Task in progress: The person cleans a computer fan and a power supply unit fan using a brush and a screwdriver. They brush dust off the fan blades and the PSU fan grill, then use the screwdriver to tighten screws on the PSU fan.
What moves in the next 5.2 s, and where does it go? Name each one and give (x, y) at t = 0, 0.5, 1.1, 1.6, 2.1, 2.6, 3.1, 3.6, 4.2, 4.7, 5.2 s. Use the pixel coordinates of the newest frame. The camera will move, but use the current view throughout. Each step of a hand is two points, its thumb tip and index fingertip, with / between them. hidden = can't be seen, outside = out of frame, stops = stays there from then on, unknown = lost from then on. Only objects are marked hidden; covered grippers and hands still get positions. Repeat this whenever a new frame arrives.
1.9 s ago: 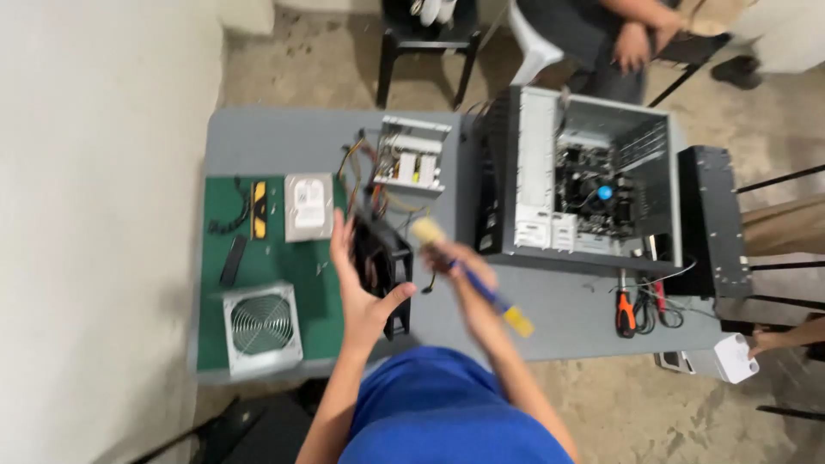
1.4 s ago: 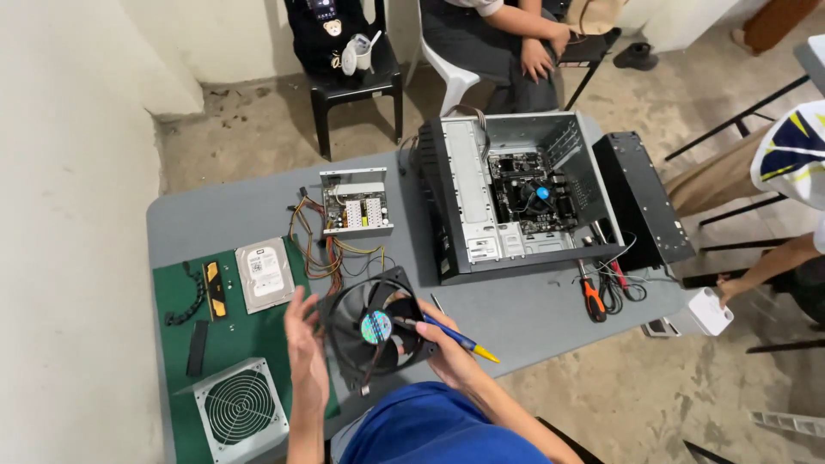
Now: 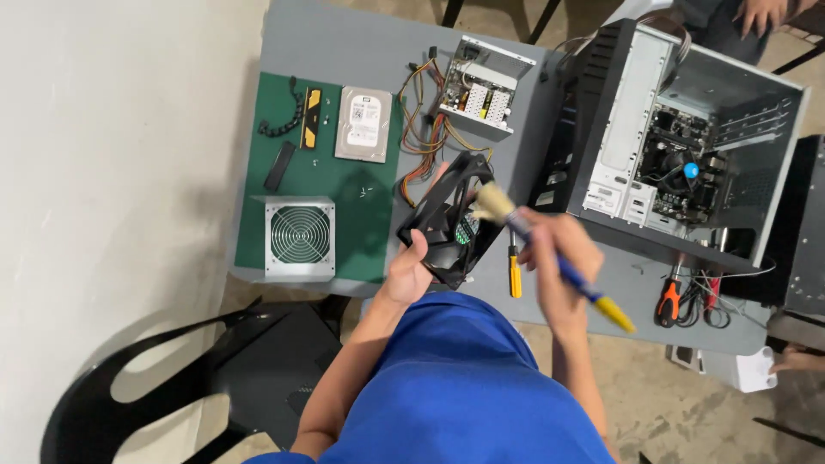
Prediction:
black computer fan: (454, 220) (394, 253) (446, 252) (447, 251) (410, 270) (398, 266) (307, 205) stops
blue and yellow paintbrush: (554, 258) (569, 273) (471, 262) (469, 258) (427, 271) (411, 263) (331, 210) (341, 288) (403, 294) (504, 296) (563, 347)
gray metal power supply cover: (299, 237) (299, 237) (299, 237) (299, 237) (305, 243) (281, 250) (263, 323) (255, 345) (289, 226) (485, 85) (497, 75)
round wire fan grill: (299, 235) (299, 235) (299, 235) (299, 235) (299, 235) (299, 235) (299, 235) (307, 264) (346, 287) (471, 271) (540, 317)
left hand: (416, 216)/(451, 184) (354, 249)/(379, 224) (438, 240)/(450, 240) (282, 273)/(291, 298) (299, 277)/(293, 292) (270, 284)/(279, 271) (242, 349)/(256, 349) (234, 377)/(256, 375) (260, 250)/(263, 255) (455, 90)/(426, 103) (454, 67)/(445, 83)
right hand: (539, 223)/(520, 225) (554, 245)/(541, 261) (443, 306)/(470, 229) (433, 287)/(469, 239) (407, 315)/(429, 244) (400, 308)/(413, 238) (317, 247)/(315, 180) (333, 298)/(296, 273) (394, 302)/(370, 290) (492, 290)/(490, 282) (555, 335)/(547, 328)

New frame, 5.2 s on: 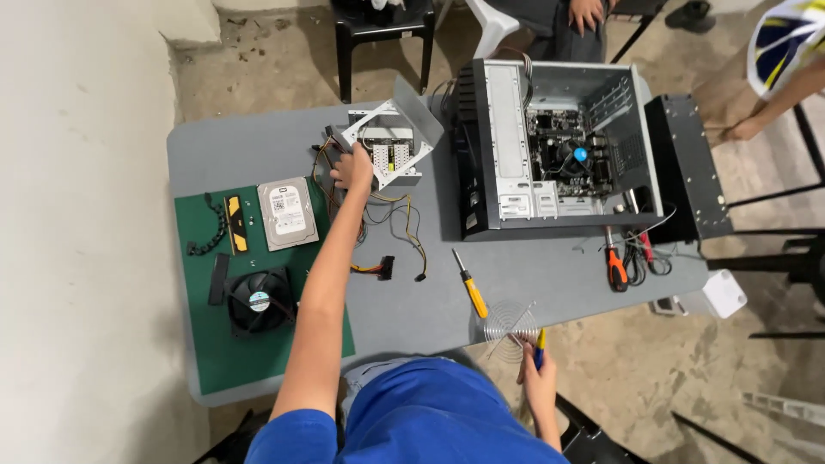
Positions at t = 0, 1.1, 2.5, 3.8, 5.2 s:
blue and yellow paintbrush: (539, 354) (449, 325) (463, 338) (472, 311) (466, 344)
round wire fan grill: (512, 333) (430, 260) (371, 274) (374, 290) (379, 305)
left hand: (352, 144)/(351, 158) (413, 251)/(421, 223) (292, 337)/(366, 207) (314, 353)/(385, 232) (276, 292)/(387, 245)
right hand: (527, 346)/(519, 341) (427, 307)/(429, 279) (420, 330)/(427, 325) (433, 280)/(426, 272) (430, 308)/(422, 303)

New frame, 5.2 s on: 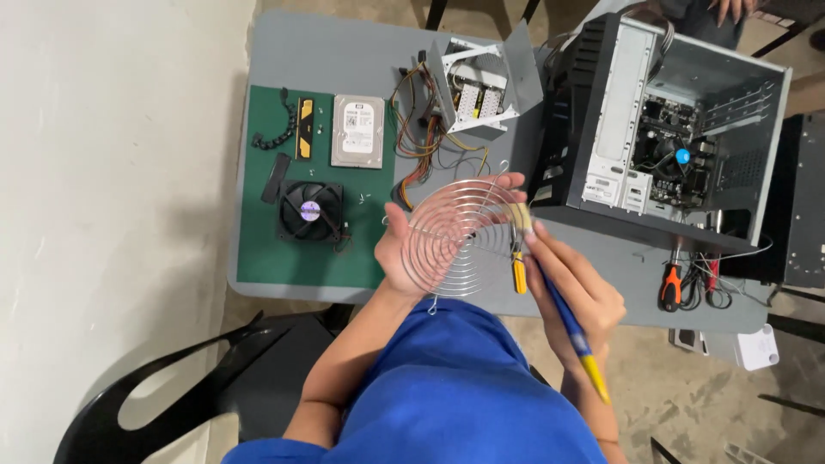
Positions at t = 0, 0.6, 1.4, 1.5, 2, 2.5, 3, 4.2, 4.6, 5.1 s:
blue and yellow paintbrush: (559, 303) (616, 248) (516, 268) (496, 269) (490, 271) (506, 244) (471, 238) (488, 150) (487, 153) (507, 235)
round wire fan grill: (462, 240) (452, 235) (451, 250) (447, 251) (443, 239) (422, 251) (374, 259) (477, 108) stops
left hand: (374, 191)/(501, 177) (433, 250)/(492, 180) (428, 227)/(440, 202) (427, 226)/(439, 207) (434, 258)/(434, 234) (397, 233)/(411, 205) (340, 241)/(355, 233) (322, 268)/(319, 261) (317, 262)/(305, 262) (301, 222)/(280, 241)
right hand: (528, 256)/(523, 248) (591, 202)/(601, 190) (484, 248)/(470, 230) (485, 249)/(474, 224) (460, 261)/(446, 253) (486, 230)/(476, 226) (454, 220)/(447, 226) (475, 127)/(472, 134) (472, 127)/(474, 137) (508, 229)/(496, 210)

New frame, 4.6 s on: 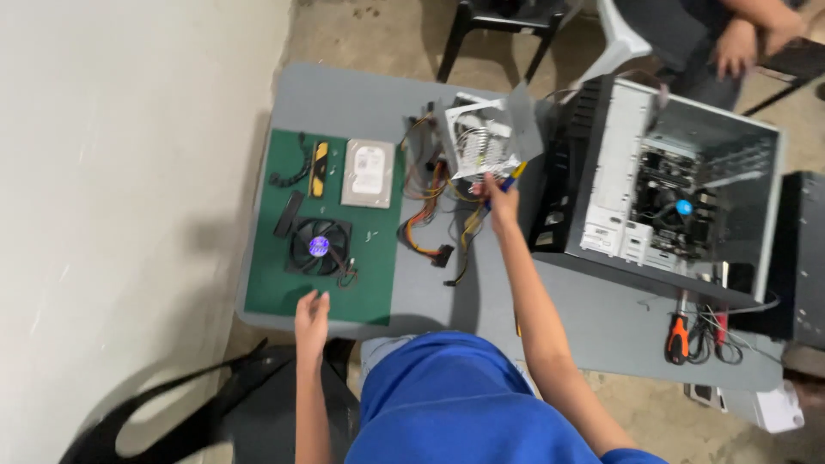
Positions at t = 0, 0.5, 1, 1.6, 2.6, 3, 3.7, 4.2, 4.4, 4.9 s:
black computer fan: (318, 246) (323, 241) (333, 240) (374, 262) (430, 249) (493, 267) (554, 289) (559, 284) (544, 292) (512, 295)
blue and yellow paintbrush: (496, 196) (512, 280) (508, 290) (529, 280) (561, 275) (615, 333) (697, 355) (642, 380) (707, 350) (658, 362)
left hand: (326, 295)/(314, 293) (313, 253)/(292, 271) (319, 256)/(305, 269) (373, 294)/(358, 262) (422, 308)/(392, 234) (470, 313)/(444, 247) (533, 330)/(508, 265) (528, 349)/(494, 271) (525, 350)/(481, 275) (509, 344)/(501, 300)
right hand: (483, 171)/(484, 180) (512, 275)/(502, 254) (519, 271)/(492, 277) (507, 271)/(498, 256) (505, 266)/(505, 248) (561, 311)/(555, 292) (616, 368)/(608, 360) (579, 368)/(567, 350) (653, 346)/(626, 317) (567, 358)/(563, 345)

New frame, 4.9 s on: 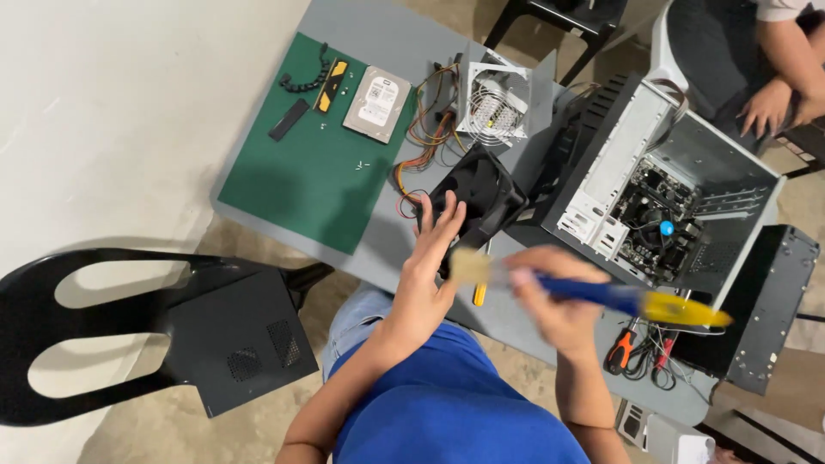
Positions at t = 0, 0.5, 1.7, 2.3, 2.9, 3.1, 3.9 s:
black computer fan: (472, 201) (452, 196) (443, 205) (482, 191) (474, 184) (469, 170) (448, 137)
blue and yellow paintbrush: (588, 291) (567, 282) (543, 276) (690, 246) (717, 229) (684, 185) (698, 167)
left hand: (457, 262)/(460, 204) (459, 243)/(458, 211) (457, 232)/(438, 193) (445, 218)/(444, 184) (416, 209)/(411, 182) (415, 194)/(411, 167) (396, 144)/(434, 132)
right hand: (506, 272)/(507, 264) (481, 266)/(491, 263) (499, 252)/(488, 236) (686, 248)/(666, 219) (681, 217)/(696, 209) (629, 154)/(643, 153) (616, 150)/(600, 147)

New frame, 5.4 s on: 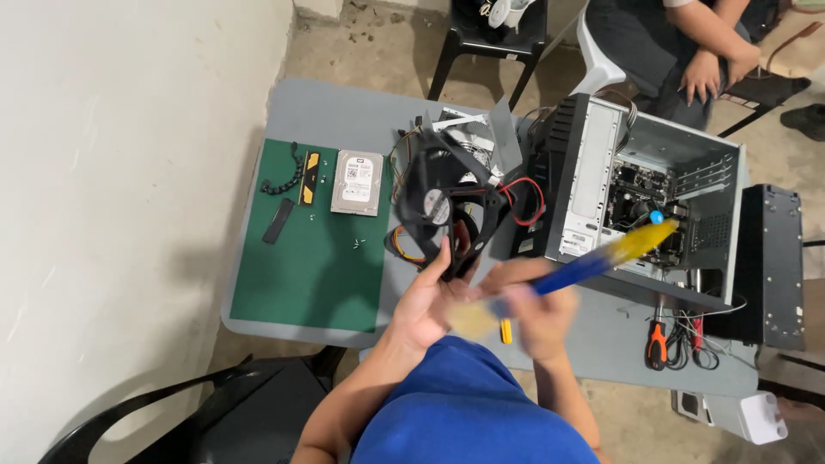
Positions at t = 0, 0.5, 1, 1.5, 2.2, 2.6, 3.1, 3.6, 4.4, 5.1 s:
black computer fan: (449, 206) (481, 203) (446, 269) (452, 212) (455, 229) (467, 232) (446, 236) (448, 242) (429, 276) (386, 297)
blue and yellow paintbrush: (565, 275) (582, 266) (464, 349) (721, 256) (599, 323) (541, 358) (586, 327) (505, 348) (544, 289) (541, 309)
left hand: (449, 250)/(472, 248) (471, 235)/(484, 228) (421, 231)/(457, 236) (393, 186)/(454, 171) (402, 210)/(477, 157) (419, 216)/(486, 160) (416, 230)/(473, 176) (412, 226)/(460, 204) (406, 262)/(430, 223) (352, 263)/(392, 262)
right hand: (503, 285)/(496, 280) (502, 241)/(562, 214) (457, 319)/(441, 300) (674, 240)/(649, 215) (587, 275)/(577, 260) (512, 384)/(497, 377) (544, 322)/(536, 309) (466, 349)/(453, 343) (525, 267)/(506, 265) (535, 328)/(548, 298)

